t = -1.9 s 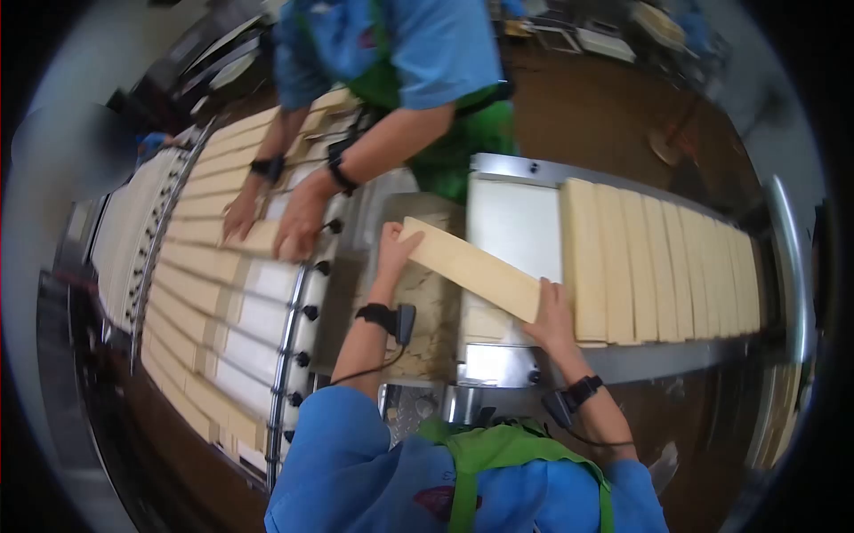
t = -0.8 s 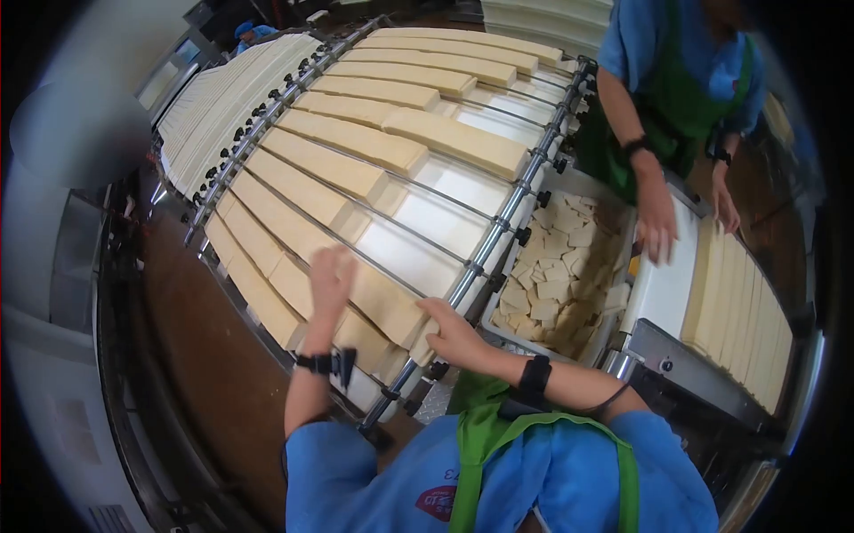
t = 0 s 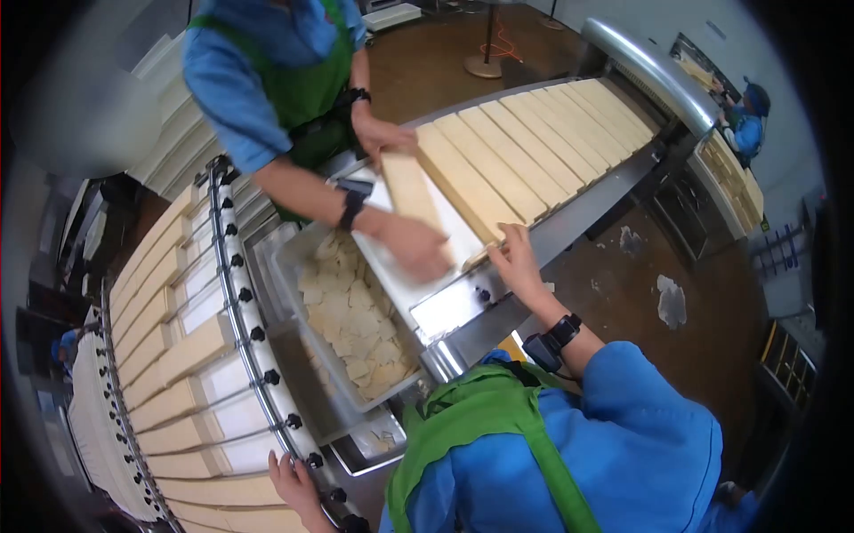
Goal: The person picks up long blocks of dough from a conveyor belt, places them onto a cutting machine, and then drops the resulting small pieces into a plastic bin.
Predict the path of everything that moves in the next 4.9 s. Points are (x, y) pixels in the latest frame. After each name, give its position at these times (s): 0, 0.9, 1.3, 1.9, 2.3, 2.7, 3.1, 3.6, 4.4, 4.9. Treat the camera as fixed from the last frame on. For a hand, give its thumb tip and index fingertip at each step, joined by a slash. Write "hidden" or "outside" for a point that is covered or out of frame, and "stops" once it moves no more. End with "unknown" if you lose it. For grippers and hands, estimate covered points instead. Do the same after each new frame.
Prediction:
long dough block: (467, 184) (463, 181) (403, 230) (273, 435) (254, 459) (226, 461) stops
long dough block: (491, 169) (491, 169) (491, 169) (491, 169) (491, 169) (491, 169) (491, 169) (453, 179) (386, 243) (251, 408)
left hand: (298, 464)/(289, 454) (425, 149)/(416, 136) (342, 229)/(329, 228) (209, 452)/(209, 445) (212, 458)/(209, 462) (281, 454)/(271, 447) (282, 448)/(273, 438) (415, 168)/(406, 150) (333, 247)/(317, 254) (196, 418)/(201, 417)
right hand: (491, 248)/(501, 227) (487, 235)/(504, 209) (465, 249)/(466, 210) (305, 420)/(278, 379) (283, 453)/(255, 427) (278, 427)/(256, 401) (430, 272)/(443, 240) (481, 246)/(501, 223) (453, 258)/(452, 218) (286, 391)/(272, 358)

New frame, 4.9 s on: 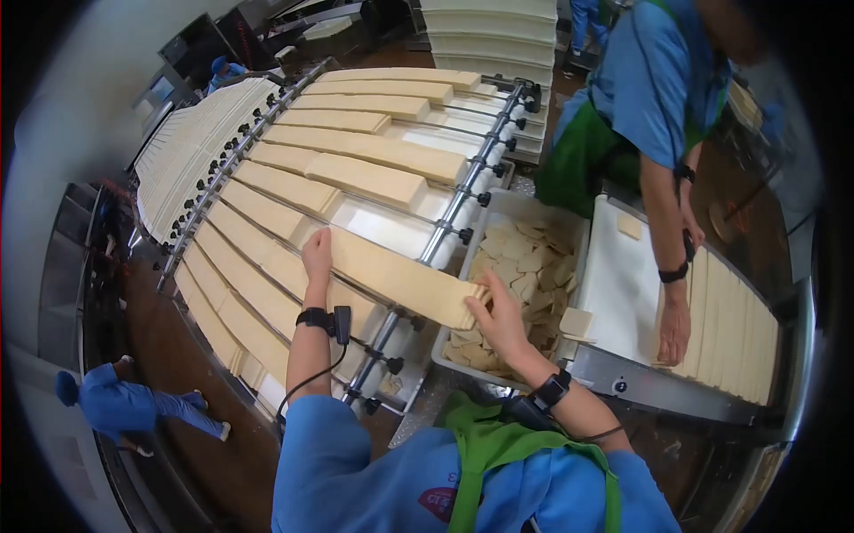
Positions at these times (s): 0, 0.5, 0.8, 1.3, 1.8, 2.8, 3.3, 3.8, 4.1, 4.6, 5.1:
long dough block: (400, 277) (359, 262) (335, 246) (326, 245) stops
long dough block: (699, 314) (699, 314) (699, 314) (699, 314) (671, 298) (552, 268) (408, 231) (354, 210) (349, 207) (332, 202) (332, 198)
long dough block: hidden hidden hidden (687, 308) (687, 308) (687, 308) (687, 308) (687, 308) (687, 308) (687, 308) (673, 296)
small dough piece: hidden (407, 288) (433, 288) hidden hidden hidden hidden hidden hidden hidden hidden
small dough piece: hidden hidden hidden hidden hidden hidden hidden (446, 248) (515, 290) hidden hidden
left hand: (327, 228)/(327, 231) (329, 227)/(321, 220) (406, 283)/(412, 272) (397, 286)/(404, 270) (678, 257)/(682, 244) (501, 222)/(484, 220) (354, 199)/(345, 205) (430, 234)/(419, 207) (426, 241)/(434, 225) (433, 235)/(429, 228) (436, 246)/(436, 230)
right hand: (468, 304)/(485, 270) (418, 282)/(419, 251) (444, 282)/(448, 255) (662, 360)/(677, 355) (665, 356)/(681, 358) (603, 315)/(627, 276) (472, 240)/(483, 214) (445, 254)/(451, 227) (509, 299)/(521, 277) (649, 361)/(658, 351) (665, 359)/(676, 357)

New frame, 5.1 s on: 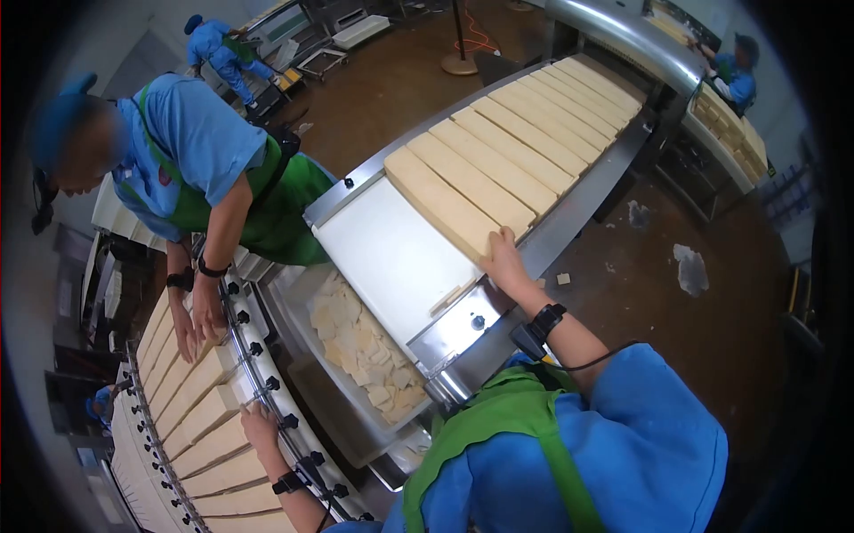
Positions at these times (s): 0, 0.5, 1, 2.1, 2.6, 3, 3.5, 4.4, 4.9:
long dough block: (211, 446) (232, 437) stops
long dough block: (440, 204) (439, 208) (415, 239) outside outside outside outside stops
long dough block: (504, 167) (504, 167) (504, 167) (504, 167) (504, 167) (504, 167) (504, 167) (451, 205) (392, 273)
left hand: (268, 412)/(258, 403) (401, 184)/(392, 170) (366, 221)/(350, 216) outside outside outside (281, 449)/(263, 437) (412, 171)/(400, 161) (345, 291)/(324, 293)
right hand: (485, 256)/(493, 240) (482, 258)/(488, 235) (475, 265)/(470, 236) outside outside outside (422, 329)/(421, 302) (490, 252)/(505, 227) (455, 264)/(441, 225)

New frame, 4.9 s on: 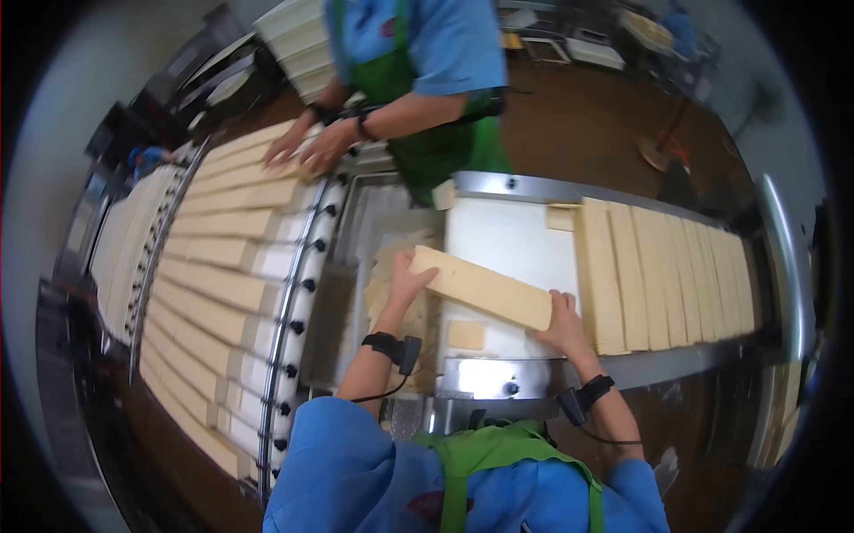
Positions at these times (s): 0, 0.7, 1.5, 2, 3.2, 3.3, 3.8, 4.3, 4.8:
long dough block: (483, 288) (260, 456) (233, 440) (231, 446) (220, 437) stops
small dough piece: hidden hidden (280, 474) (298, 451) hidden hidden hidden hidden hidden
left hand: (435, 268)/(416, 253) (219, 415)/(223, 415) (262, 478)/(239, 463) (276, 469)/(235, 460) (272, 467)/(232, 454) stops
right hand: (536, 330)/(554, 291) (290, 482)/(289, 468) (276, 467)/(266, 449) (300, 446)/(281, 427) (412, 395)/(407, 387) stops

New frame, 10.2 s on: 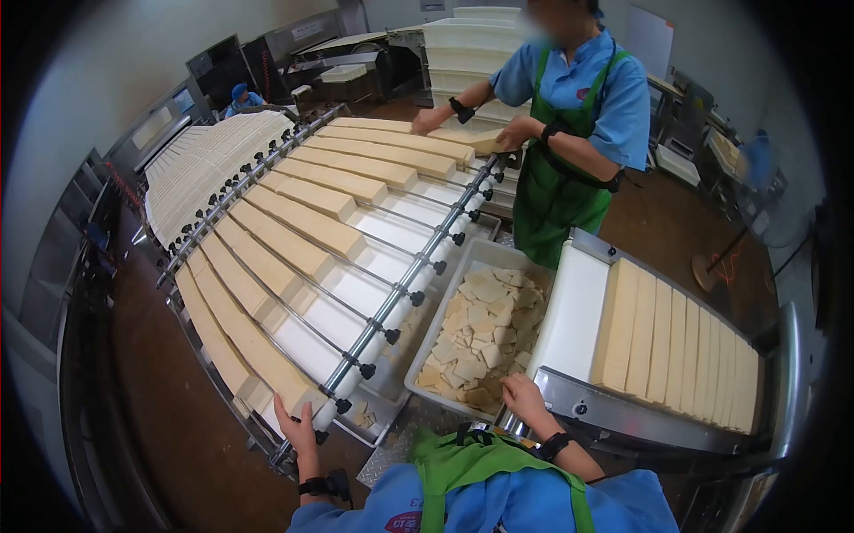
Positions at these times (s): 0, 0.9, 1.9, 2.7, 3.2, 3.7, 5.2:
long dough block: (274, 369) (268, 359) (261, 348) (257, 342) (250, 334) stops
long dough block: (642, 333) (642, 333) (642, 333) (642, 333) (642, 333) (642, 326) (351, 345)
left hand: (308, 405)/(277, 394) (311, 404)/(311, 383) (321, 395)/(311, 382) (314, 390)/(299, 371) (338, 381)/(327, 360) (610, 341)/(619, 317) (277, 300)/(286, 299)
right hand: (506, 390)/(503, 383) (505, 389)/(503, 384) (508, 392)/(507, 385) (514, 388)/(512, 380) (616, 390)/(633, 379) (612, 377)/(626, 373) (407, 376)/(406, 345)

